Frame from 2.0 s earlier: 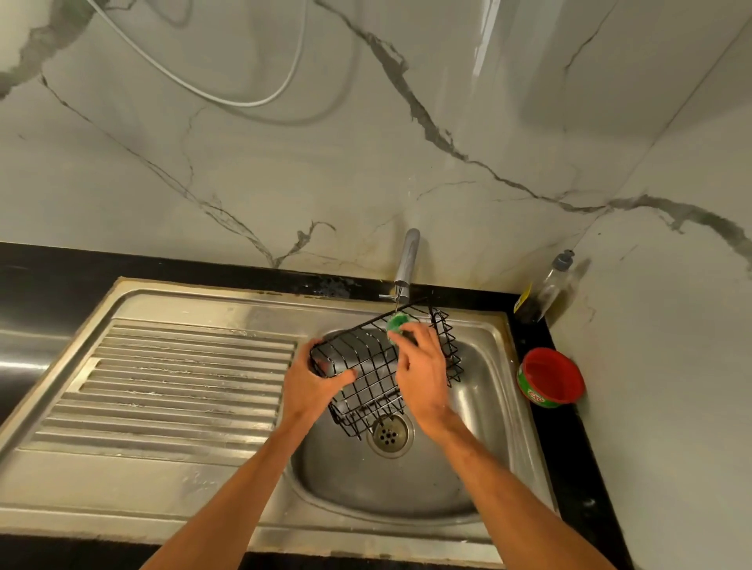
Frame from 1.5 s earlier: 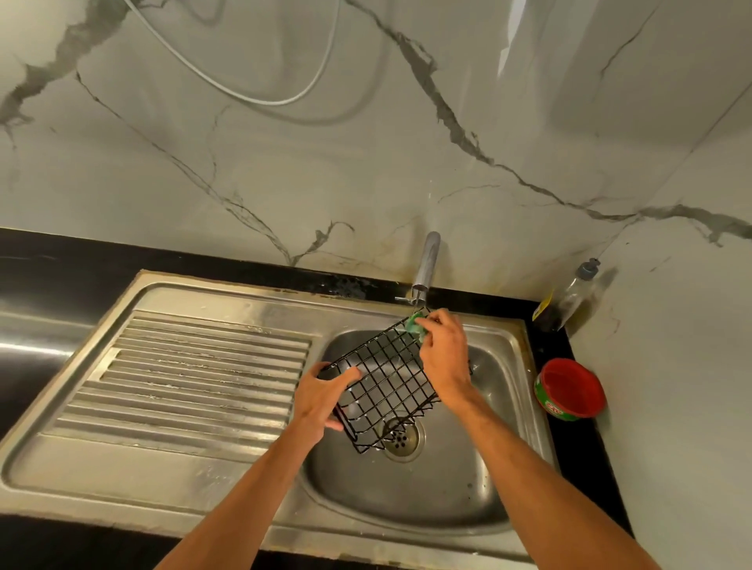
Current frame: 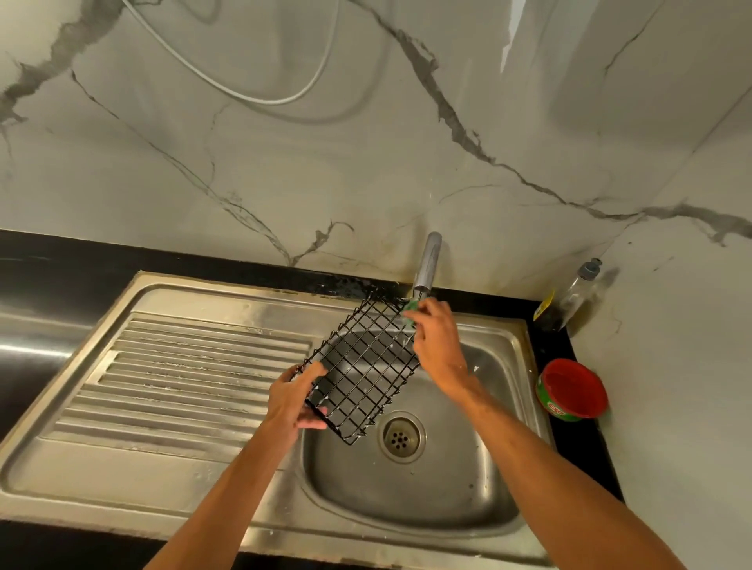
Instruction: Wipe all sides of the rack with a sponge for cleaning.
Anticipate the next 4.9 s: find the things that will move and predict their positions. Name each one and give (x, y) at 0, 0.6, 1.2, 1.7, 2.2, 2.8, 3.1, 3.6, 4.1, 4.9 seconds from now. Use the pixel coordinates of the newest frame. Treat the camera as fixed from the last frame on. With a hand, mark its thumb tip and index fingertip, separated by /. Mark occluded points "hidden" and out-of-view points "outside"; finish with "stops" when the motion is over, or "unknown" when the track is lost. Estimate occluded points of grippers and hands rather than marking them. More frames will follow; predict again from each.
black wire basket rack: (362, 365) (367, 356) (363, 344) (366, 349) (382, 368) (387, 341) (368, 327) (385, 325) (373, 327) (368, 327)
small green sponge: (411, 309) (408, 329) (392, 331) (391, 349) (429, 370) (452, 308) (388, 318) (396, 319) (414, 330) (396, 365)
left hand: (329, 372)/(313, 369) (338, 366)/(331, 370) (335, 358)/(324, 369) (342, 366)/(326, 376) (370, 402)/(358, 409) (368, 350)/(353, 336) (365, 337)/(344, 332) (385, 334)/(357, 333) (382, 339)/(355, 345) (375, 346)/(359, 353)
right hand: (417, 329)/(405, 311) (415, 346)/(400, 331) (404, 346)/(389, 331) (406, 359)/(390, 346) (428, 370)/(422, 366) (451, 313)/(449, 304) (400, 336)/(387, 320) (409, 339)/(391, 317) (431, 348)/(416, 324) (413, 395)/(395, 374)

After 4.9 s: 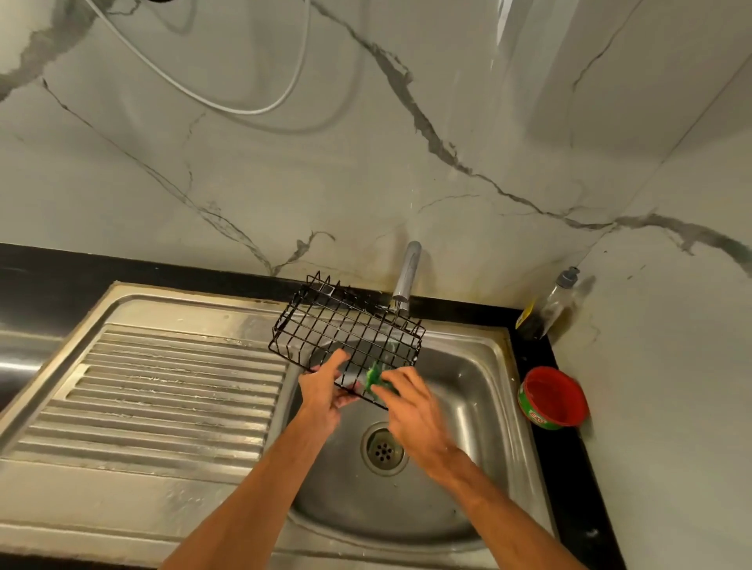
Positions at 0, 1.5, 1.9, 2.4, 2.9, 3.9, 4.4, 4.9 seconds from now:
black wire basket rack: (348, 338) (369, 354) (370, 360) (371, 351) (370, 355) (354, 352) (336, 346) (343, 348)
small green sponge: (375, 377) (432, 394) (434, 371) (441, 354) (445, 337) (407, 336) (409, 334) (414, 366)
left hand: (354, 358)/(339, 365) (360, 392)/(349, 366) (359, 393)/(353, 382) (352, 350)/(336, 365) (378, 359)/(330, 354) (358, 359)/(323, 350) (341, 359)/(294, 362) (337, 364)/(316, 348)
right hand: (393, 408)/(374, 387) (444, 356)/(423, 373) (428, 338)/(425, 343) (428, 332)/(427, 339) (439, 338)/(437, 317) (406, 376)/(391, 343) (420, 351)/(405, 319) (406, 350)/(393, 346)

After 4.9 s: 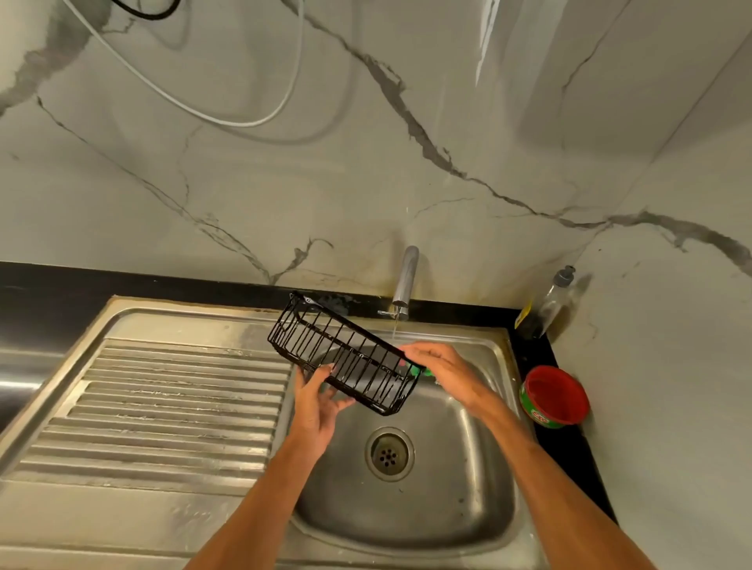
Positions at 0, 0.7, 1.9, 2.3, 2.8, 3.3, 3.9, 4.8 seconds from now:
black wire basket rack: (345, 354) (373, 396) (354, 358) (354, 366) (353, 362) (350, 354) (357, 335) (381, 359)
small green sponge: (417, 369) (394, 451) (378, 364) (388, 348) (377, 359) (369, 378) (356, 397) (384, 405)
left hand: (340, 370)/(319, 355) (370, 378)/(340, 374) (359, 326)/(331, 286) (369, 330)/(350, 289) (364, 328)/(350, 285) (353, 319)/(332, 278) (343, 317)/(310, 284) (350, 351)/(328, 317)
right hand: (408, 354)/(395, 350) (368, 448)/(369, 436) (395, 370)/(382, 365) (402, 349)/(388, 339) (384, 363)/(377, 359) (379, 392)/(361, 386) (364, 403)/(350, 397) (386, 398)/(379, 395)

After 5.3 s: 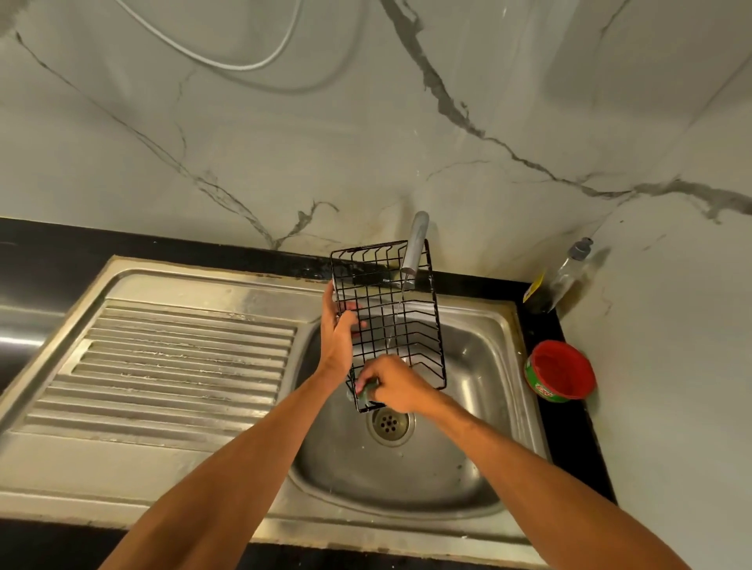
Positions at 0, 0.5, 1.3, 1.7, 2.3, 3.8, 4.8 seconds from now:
black wire basket rack: (388, 324) (377, 321) (361, 317) (360, 321) (370, 332) (398, 325) (410, 317)
small green sponge: (367, 394) (385, 379) (415, 360) (403, 383) (441, 334) (398, 335) (407, 344)
left hand: (357, 314)/(334, 284) (344, 316)/(324, 286) (329, 317)/(305, 286) (332, 335)/(302, 328) (320, 324)/(317, 299) (338, 310)/(331, 286) (351, 302)/(348, 279)
right hand: (369, 397)/(354, 394) (385, 378)/(376, 373) (428, 369)/(411, 358) (400, 359)/(403, 362) (431, 317)/(438, 304) (407, 336)/(394, 331) (411, 348)/(399, 340)

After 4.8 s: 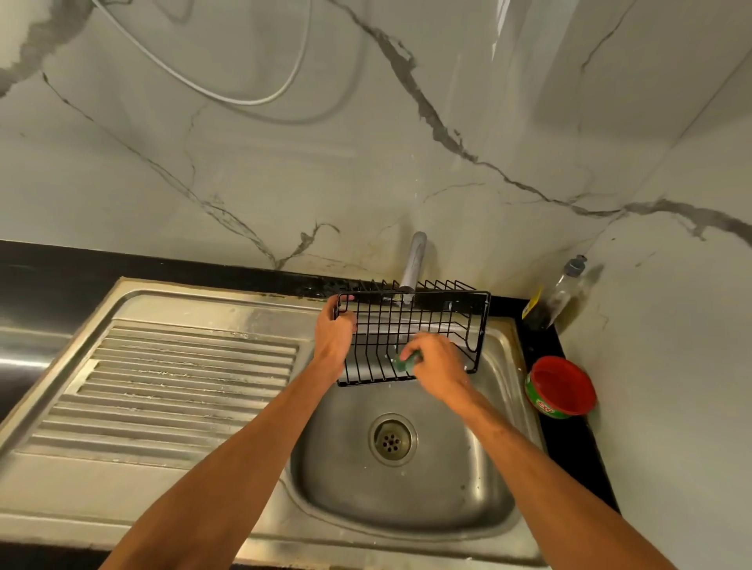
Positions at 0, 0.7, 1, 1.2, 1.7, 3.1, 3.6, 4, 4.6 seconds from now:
black wire basket rack: (410, 334) (409, 338) (421, 337) (426, 339) (439, 339) (392, 342) (394, 341) (398, 345) (400, 380)
small green sponge: (408, 361) (402, 347) (401, 341) (375, 369) (379, 350) (410, 387) (410, 374) (425, 402) (442, 373)
left hand: (353, 320)/(349, 298) (353, 327)/(344, 304) (363, 323)/(354, 299) (372, 322)/(361, 300) (378, 323)/(377, 299) (332, 323)/(327, 301) (335, 335)/(332, 313) (352, 365)/(350, 347) (384, 374)/(364, 343)
right hand: (412, 365)/(400, 357) (405, 351)/(399, 339) (408, 342)/(401, 331) (388, 368)/(372, 363) (387, 353)/(377, 349) (411, 397)/(395, 375) (419, 384)/(401, 367) (425, 378)/(425, 379) (428, 382)/(425, 361)

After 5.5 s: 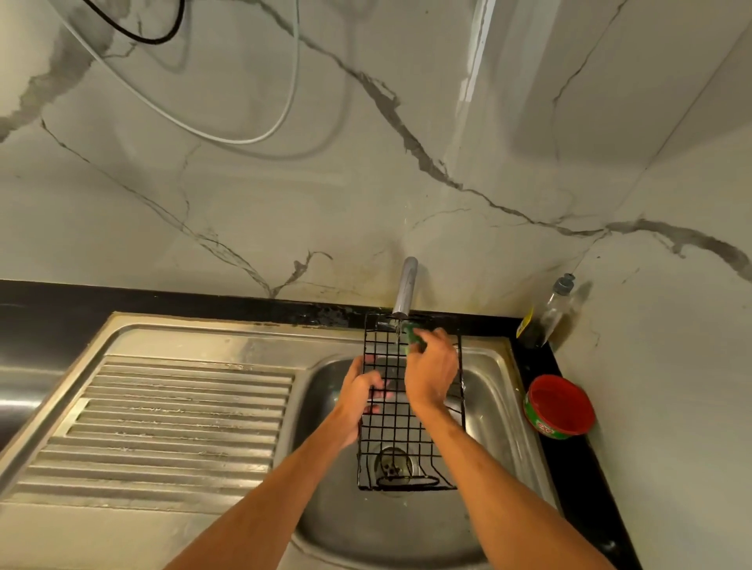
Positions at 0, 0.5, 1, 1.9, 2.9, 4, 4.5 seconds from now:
black wire basket rack: (409, 402) (414, 407) (409, 397) (397, 380) (376, 373) (358, 359) (337, 350)
small green sponge: (412, 336) (380, 356) (406, 345) (395, 375) (391, 422) (364, 440) (391, 411)
left hand: (384, 387)/(384, 366) (389, 395)/(389, 368) (382, 389)/(380, 360) (369, 369)/(362, 348) (350, 362)/(340, 343) (323, 364)/(315, 345) (304, 357)/(293, 340)
right hand: (411, 346)/(411, 330) (385, 361)/(378, 350) (409, 366)/(398, 348) (398, 385)/(394, 369) (396, 417)/(389, 409) (371, 438)/(357, 430) (396, 412)/(386, 395)

